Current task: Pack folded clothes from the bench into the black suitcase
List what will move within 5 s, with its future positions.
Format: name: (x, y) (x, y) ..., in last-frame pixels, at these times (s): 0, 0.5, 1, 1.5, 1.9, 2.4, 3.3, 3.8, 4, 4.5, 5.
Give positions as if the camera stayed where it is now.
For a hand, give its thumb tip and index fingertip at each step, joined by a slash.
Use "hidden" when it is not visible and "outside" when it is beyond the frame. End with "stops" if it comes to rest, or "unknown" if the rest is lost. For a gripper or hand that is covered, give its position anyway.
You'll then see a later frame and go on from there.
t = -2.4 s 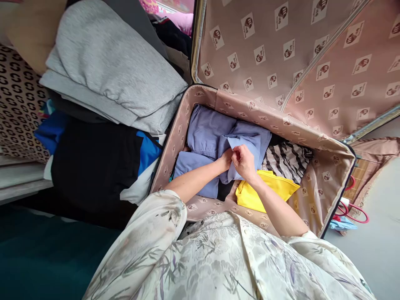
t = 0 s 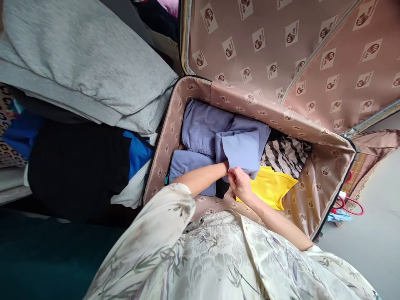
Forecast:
folded periwinkle garment: (239, 152) (237, 155) (236, 154) (236, 156) (238, 157) (235, 154) (234, 183) (236, 185) (239, 187) (233, 180) (235, 184)
right hand: (230, 174)/(228, 176) (235, 175)/(235, 164) (232, 175)/(233, 165) (226, 177)/(230, 178) (226, 177)/(230, 176) (233, 176)/(235, 175) (244, 194)/(248, 182) (246, 192)/(251, 180) (246, 198)/(250, 182) (232, 195)/(230, 182) (233, 193)/(230, 180)

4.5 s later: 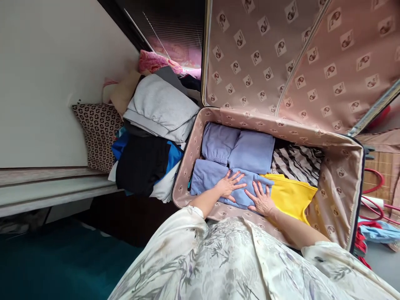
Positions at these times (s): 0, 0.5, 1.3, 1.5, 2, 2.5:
left hand: (234, 196)/(247, 185) (235, 197)/(241, 182) (159, 180)/(141, 168) (159, 176)/(142, 162) (137, 174)/(140, 160) (137, 177)/(143, 163)
right hand: (249, 206)/(245, 191) (250, 203)/(246, 189) (247, 204)/(246, 188) (245, 203)/(244, 188) (204, 190)/(200, 181) (158, 138)/(166, 117)

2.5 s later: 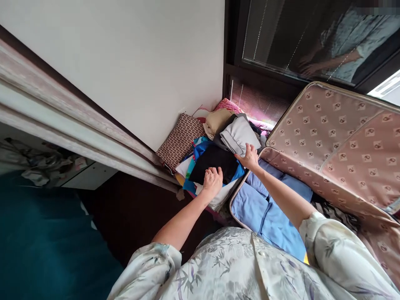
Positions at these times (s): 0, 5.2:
light grey sweatshirt: (240, 136) outside
left hand: (216, 176)/(219, 168) (339, 243)/(336, 244)
right hand: (236, 154)/(245, 144) outside/(388, 268)

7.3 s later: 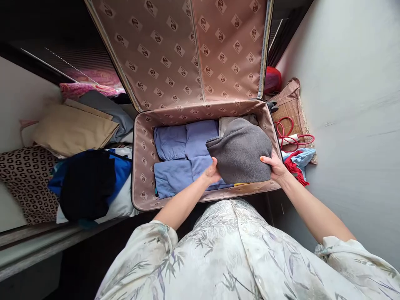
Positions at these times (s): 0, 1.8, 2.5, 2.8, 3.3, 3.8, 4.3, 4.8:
dark grey garment: (241, 152) (244, 168) (247, 168) (247, 169) (246, 167) (250, 163) stops
folded black garment: (88, 185) (88, 185) (88, 185) (88, 185) (82, 186) (78, 187) outside (168, 185)
left hand: (220, 154)/(226, 161) (239, 176)/(231, 162) (232, 185)/(243, 166) (211, 179)/(212, 167) (101, 186)/(81, 177) (79, 189)/(78, 178) outside (164, 181)/(167, 174)
right hand: (260, 159)/(256, 151) (255, 177)/(250, 159) (256, 177)/(247, 156) (257, 176)/(247, 155) (258, 173)/(248, 156) (229, 165)/(228, 156) (181, 182)/(179, 161) (184, 179)/(186, 167)

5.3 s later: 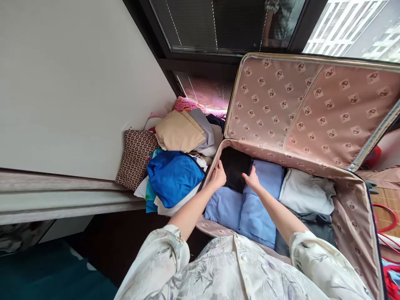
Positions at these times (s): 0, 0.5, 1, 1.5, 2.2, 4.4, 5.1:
bright blue shirt: (174, 177) (174, 177) (174, 177) (179, 174) (179, 184) (188, 219) (289, 246)
left hand: (226, 174)/(223, 161) (234, 181)/(230, 161) (190, 182)/(189, 171) (169, 180)/(161, 180) (192, 204)/(195, 204) (122, 233)/(129, 218) (233, 228)/(235, 180)
right hand: (243, 172)/(250, 161) (229, 171)/(230, 160) (232, 171)/(233, 160) (242, 201)/(239, 190) (219, 204)/(216, 196) unknown

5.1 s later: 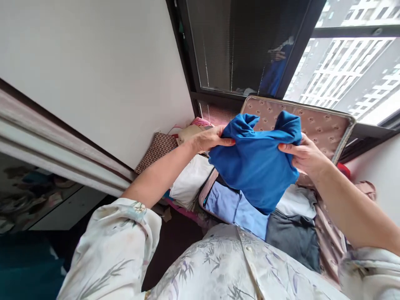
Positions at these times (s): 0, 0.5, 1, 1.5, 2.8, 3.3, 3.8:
bright blue shirt: (258, 163) (279, 154) (254, 205) (253, 208) (280, 168) (279, 160) (284, 162)
left hand: (236, 143)/(237, 134) (262, 133)/(264, 127) (229, 230)/(242, 232) (232, 224)/(224, 224) (230, 145)/(224, 142) (236, 122)/(228, 121) (244, 138)/(241, 130)
right hand: (274, 150)/(271, 147) (297, 138)/(299, 138) (268, 250)/(255, 240) (270, 235)/(277, 251) (346, 169)/(343, 167) unknown

